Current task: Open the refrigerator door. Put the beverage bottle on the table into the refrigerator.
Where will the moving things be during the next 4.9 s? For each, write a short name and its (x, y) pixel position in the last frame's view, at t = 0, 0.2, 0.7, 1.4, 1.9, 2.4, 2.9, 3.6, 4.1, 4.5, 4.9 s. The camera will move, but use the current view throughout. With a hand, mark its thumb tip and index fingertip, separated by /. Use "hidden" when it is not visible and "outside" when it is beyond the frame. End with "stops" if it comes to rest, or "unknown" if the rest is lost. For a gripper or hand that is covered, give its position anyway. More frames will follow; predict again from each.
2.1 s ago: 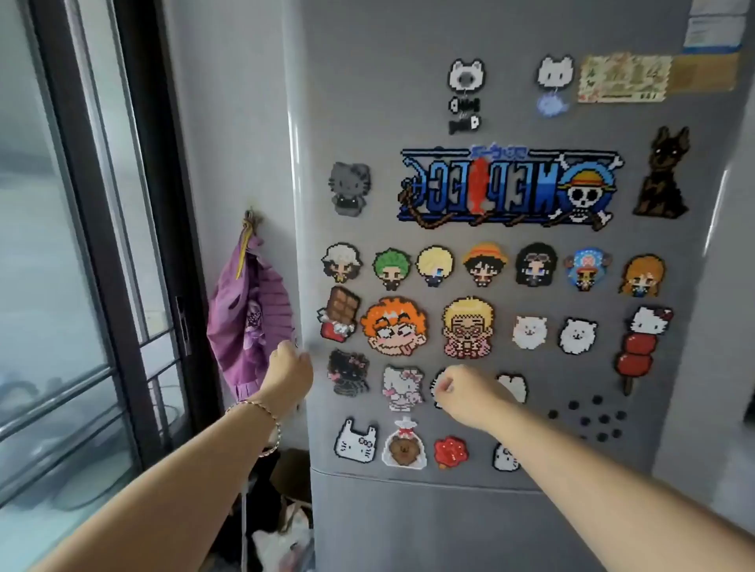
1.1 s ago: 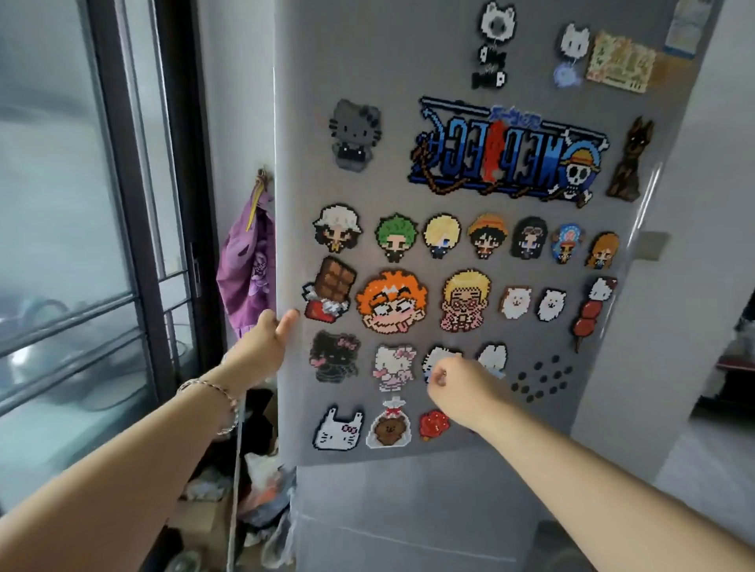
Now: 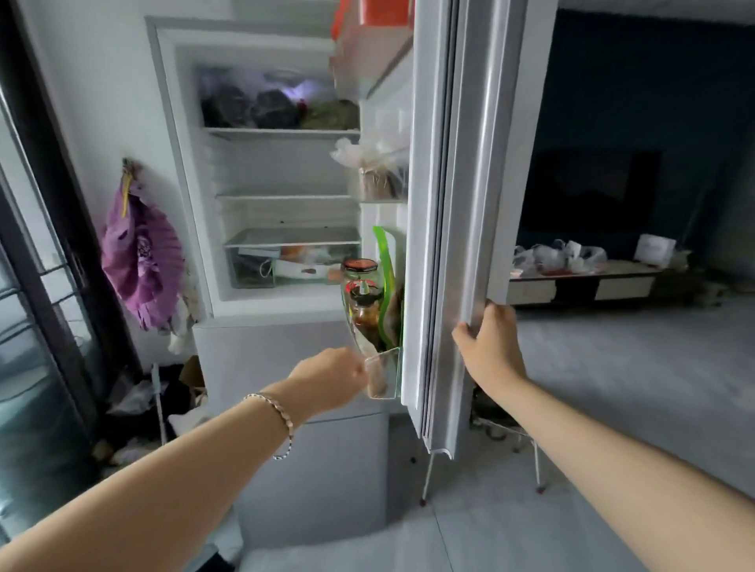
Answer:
gray refrigerator door with magnets: (442, 212) (478, 203) (506, 201) hidden hidden hidden hidden hidden hidden hidden hidden
left hand: (360, 365)/(354, 388) (408, 352)/(405, 366) (441, 331)/(444, 343) outside unknown
right hand: (460, 319)/(472, 315) (546, 309)/(551, 303) (608, 293)/(612, 282) (50, 469)/(51, 482) unknown

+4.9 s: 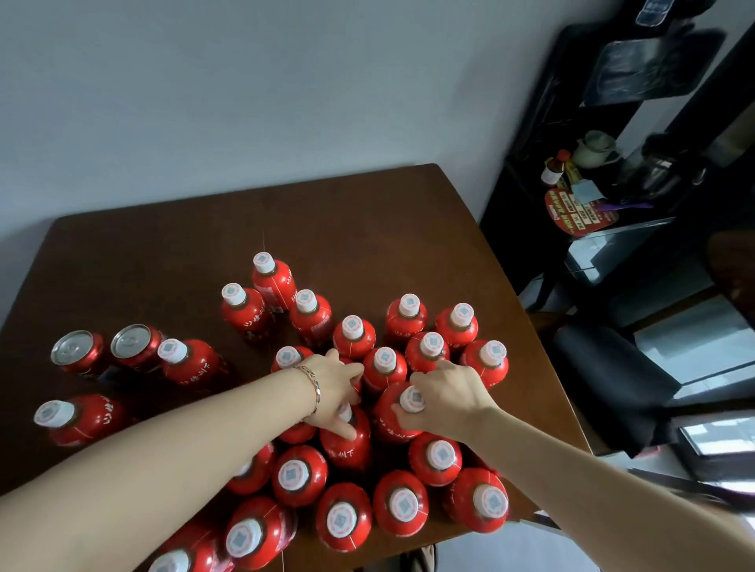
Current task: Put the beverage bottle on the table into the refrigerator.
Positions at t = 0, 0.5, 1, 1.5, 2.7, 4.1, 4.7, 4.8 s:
red bottle with white cap: (359, 430) (378, 418) (564, 440) hidden hidden hidden hidden hidden
red bottle with white cap: (399, 413) (435, 370) (691, 419) hidden hidden hidden hidden hidden
red bottle with white cap: hidden (507, 410) outside hidden hidden hidden hidden hidden
right hand: (393, 403)/(424, 396) (428, 339)/(465, 351) (710, 370)/(738, 424) unknown

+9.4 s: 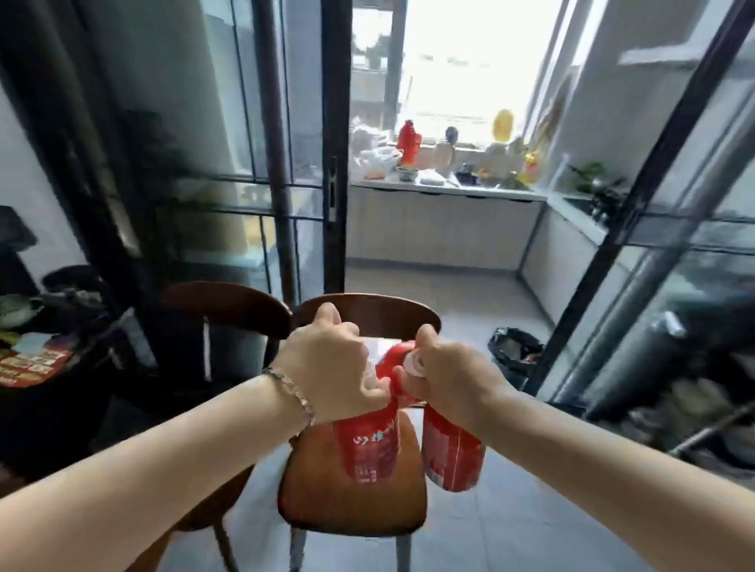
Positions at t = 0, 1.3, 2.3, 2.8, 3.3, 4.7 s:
red bottle with white cap: (368, 434) outside outside outside outside hidden
red bottle with white cap: (399, 368) outside outside outside outside hidden
red bottle with white cap: (452, 445) outside outside outside outside hidden
left hand: (392, 377)/(358, 361) outside outside outside outside outside
right hand: (398, 361)/(417, 345) outside outside outside outside outside

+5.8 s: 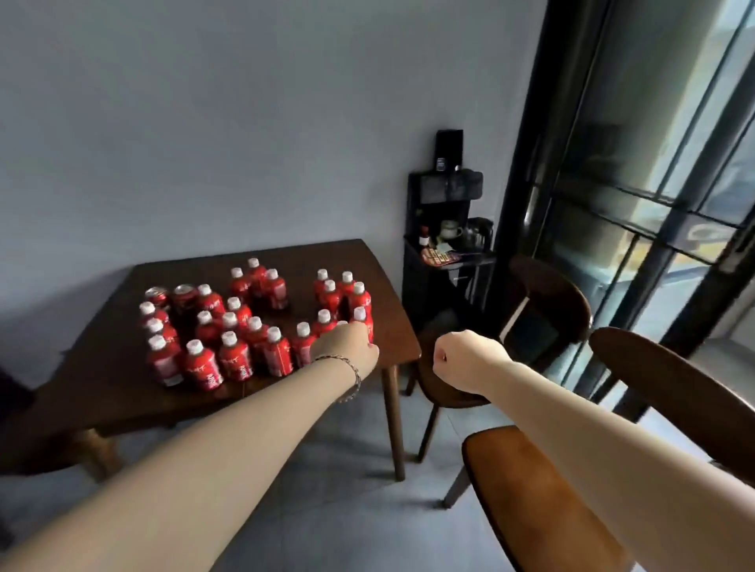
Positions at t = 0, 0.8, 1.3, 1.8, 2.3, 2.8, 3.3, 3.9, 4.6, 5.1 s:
red bottle with white cap: (321, 283) (321, 283) (328, 282) (321, 281) (320, 283) hidden hidden (685, 339) hidden hidden
red bottle with white cap: (329, 296) (329, 296) (333, 299) (336, 301) (338, 301) (343, 278) (425, 238) outside hidden hidden
red bottle with white cap: (347, 285) (347, 285) (346, 284) (344, 287) (344, 288) (362, 274) (459, 240) outside hidden hidden
red bottle with white cap: (359, 300) (359, 300) (349, 303) (356, 305) (356, 306) (363, 296) (459, 269) outside hidden hidden
left hand: (368, 338)/(364, 338) (322, 270)/(320, 260) (333, 295)/(336, 285) (329, 298)/(329, 293) (331, 297)/(326, 289) (347, 272)/(337, 267) (441, 227)/(431, 219) outside unknown
right hand: (440, 354)/(439, 362) (355, 273)/(361, 269) (337, 282)/(352, 270) (338, 280)/(349, 279) (338, 279)/(349, 280) (358, 263)/(370, 268) (456, 222)/(468, 232) outside unknown

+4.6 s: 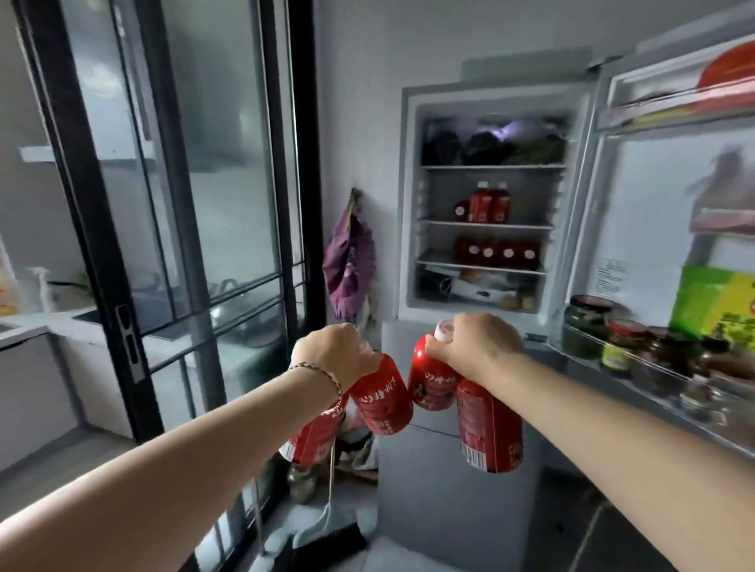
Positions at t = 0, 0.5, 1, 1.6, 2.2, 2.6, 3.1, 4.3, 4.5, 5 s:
red bottle with white cap: (314, 434) (437, 315) (443, 258) (442, 217) (443, 216) (443, 213) (444, 218) (450, 201) stops
red bottle with white cap: (381, 395) (474, 299) (470, 241) (464, 203) (464, 203) (465, 200) stops
red bottle with white cap: (433, 372) (518, 309) (503, 263) (517, 214) (507, 211) (493, 204) stops
red bottle with white cap: (490, 425) (562, 329) (529, 273) (528, 223) (509, 216) (507, 210) stops
left hand: (372, 347)/(349, 356) (472, 268)/(451, 269) (470, 218)/(458, 223) (468, 183)/(456, 185) (469, 183)/(456, 184) (469, 180)/(459, 181) (470, 184)/(459, 183) (455, 204)/(442, 192) (450, 209)/(443, 198) (439, 218)/(442, 221)
right hand: (424, 334)/(454, 345) (516, 271)/(533, 281) (495, 230)/(511, 235) (506, 185)/(519, 188) (500, 171)/(507, 183) (504, 166)/(508, 174) (500, 198)/(514, 182) (457, 207)/(480, 200) (460, 207)/(482, 194) (459, 218)/(457, 217)

